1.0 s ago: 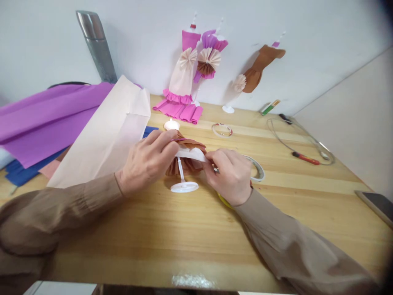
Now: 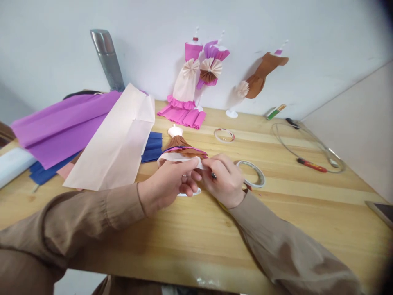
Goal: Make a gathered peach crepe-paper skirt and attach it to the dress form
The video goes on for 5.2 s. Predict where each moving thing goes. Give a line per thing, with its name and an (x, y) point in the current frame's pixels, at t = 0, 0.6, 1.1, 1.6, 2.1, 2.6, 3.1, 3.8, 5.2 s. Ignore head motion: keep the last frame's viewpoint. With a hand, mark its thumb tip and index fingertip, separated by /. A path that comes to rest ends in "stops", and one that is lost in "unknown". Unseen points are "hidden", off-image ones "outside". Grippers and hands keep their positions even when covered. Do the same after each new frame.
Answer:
white dress form with layered brown paper skirt: (181, 151) (183, 152) (183, 152) (184, 153) (183, 153) (182, 153) (181, 154) (180, 155) (176, 159)
gathered peach crepe-paper piece: (182, 159) (189, 160) (191, 160) (192, 163) (189, 160) (190, 163) (187, 164) (184, 167) (191, 168)
left hand: (197, 160)/(201, 171) (196, 159)/(201, 167) (190, 151)/(197, 170) (187, 160)/(198, 176) (190, 162)/(201, 173) (175, 158)/(194, 168) (176, 174)/(175, 167) (176, 173)/(170, 173) (170, 161)/(167, 168)
right hand: (204, 164)/(202, 168) (202, 166)/(204, 164) (208, 166)/(209, 168) (209, 168)/(205, 168) (207, 167)/(206, 168) (208, 168)/(205, 162) (202, 167)/(196, 161) (196, 167)/(193, 168) (178, 193)/(167, 173)

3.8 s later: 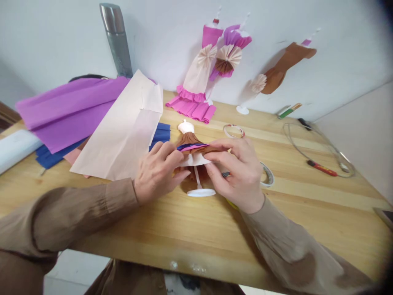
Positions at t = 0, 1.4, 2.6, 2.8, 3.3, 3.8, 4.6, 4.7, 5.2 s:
gathered peach crepe-paper piece: (196, 160) (203, 162) (200, 159) (205, 155) (209, 151) (212, 151) (214, 150) stops
left hand: (186, 166)/(180, 165) (180, 153)/(176, 159) (177, 151)/(182, 152) (183, 154)/(185, 151) (187, 146)/(182, 153) (191, 150)/(185, 153) (189, 149)/(184, 149) (187, 148)/(184, 149) (187, 148)/(183, 153)
right hand: (210, 160)/(206, 161) (188, 186)/(178, 165) (191, 174)/(188, 172) (197, 169)/(193, 166) (203, 163)/(199, 161) (207, 162)/(199, 161) (197, 162)/(191, 159) (197, 161)/(193, 158) (193, 165)/(189, 160)

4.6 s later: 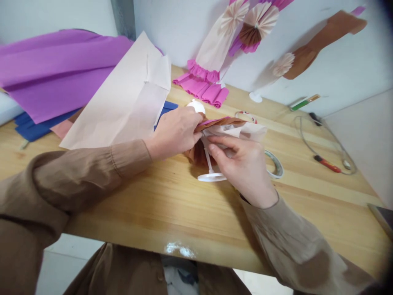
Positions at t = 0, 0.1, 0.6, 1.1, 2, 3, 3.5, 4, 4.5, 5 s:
left hand: (200, 131)/(194, 131) (199, 129)/(194, 131) (198, 130)/(193, 135) (200, 128)/(193, 135) (205, 123)/(203, 130) (206, 130)/(199, 132) (205, 125)/(201, 132) (205, 124)/(202, 130) (209, 126)/(201, 132) (209, 124)/(201, 131)

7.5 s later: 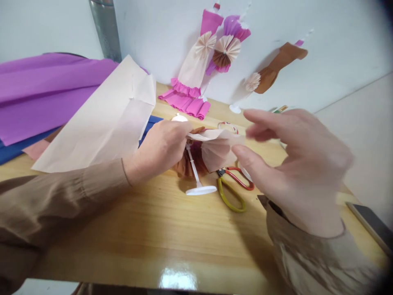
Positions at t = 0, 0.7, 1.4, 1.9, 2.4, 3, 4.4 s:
gathered peach crepe-paper piece: (216, 146) (210, 151) (211, 144) (212, 146) (210, 154) (216, 138) (204, 141)
left hand: (187, 134)/(193, 138) (192, 141)/(192, 148) (200, 135)/(191, 142) (195, 144)/(189, 138) (227, 222)/(221, 206) (218, 148)/(228, 145) (214, 163)/(216, 154)
right hand: (234, 149)/(235, 120) (217, 137)/(208, 140) (213, 141)/(210, 133) (211, 139)/(208, 137) (217, 159)/(226, 126) (224, 146)/(235, 155) (209, 144)/(205, 145)

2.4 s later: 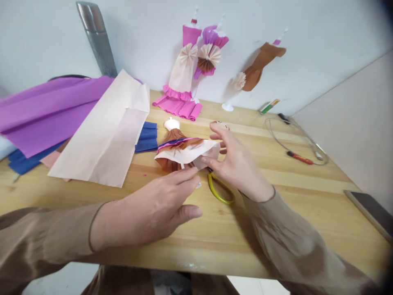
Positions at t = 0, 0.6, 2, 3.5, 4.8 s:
gathered peach crepe-paper piece: (196, 153) (197, 138) (191, 141) (176, 139) (178, 138)
left hand: (201, 207)/(201, 196) (196, 147)/(206, 144) (200, 160)/(201, 153) (184, 150)/(186, 143) (184, 144)/(187, 152)
right hand: (203, 157)/(208, 127) (206, 145)/(217, 152) (196, 144)/(193, 145) (191, 140)/(192, 144) (196, 141)/(193, 139)

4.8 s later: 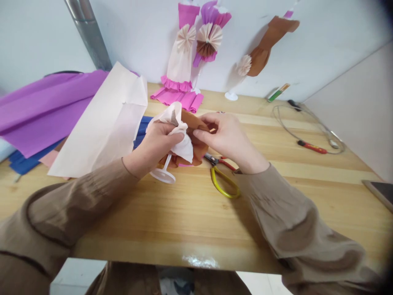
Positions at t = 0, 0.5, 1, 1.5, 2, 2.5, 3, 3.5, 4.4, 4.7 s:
white dress form with layered brown paper skirt: (174, 141) (175, 141) (177, 141) (177, 140) (175, 140) (175, 141) (180, 142) stops
gathered peach crepe-paper piece: (176, 131) (181, 128) (187, 139) (195, 127) (195, 126) (194, 129) (198, 129) (205, 132) (201, 144) (200, 146)
left hand: (183, 138)/(186, 146) (197, 135)/(199, 146) (207, 133)/(218, 149) (193, 107)/(208, 118) (198, 119)/(212, 128) (200, 116)/(210, 126) unknown
right hand: (196, 133)/(192, 132) (197, 141)/(201, 148) (201, 122)/(209, 145) (200, 141)/(198, 139) unknown

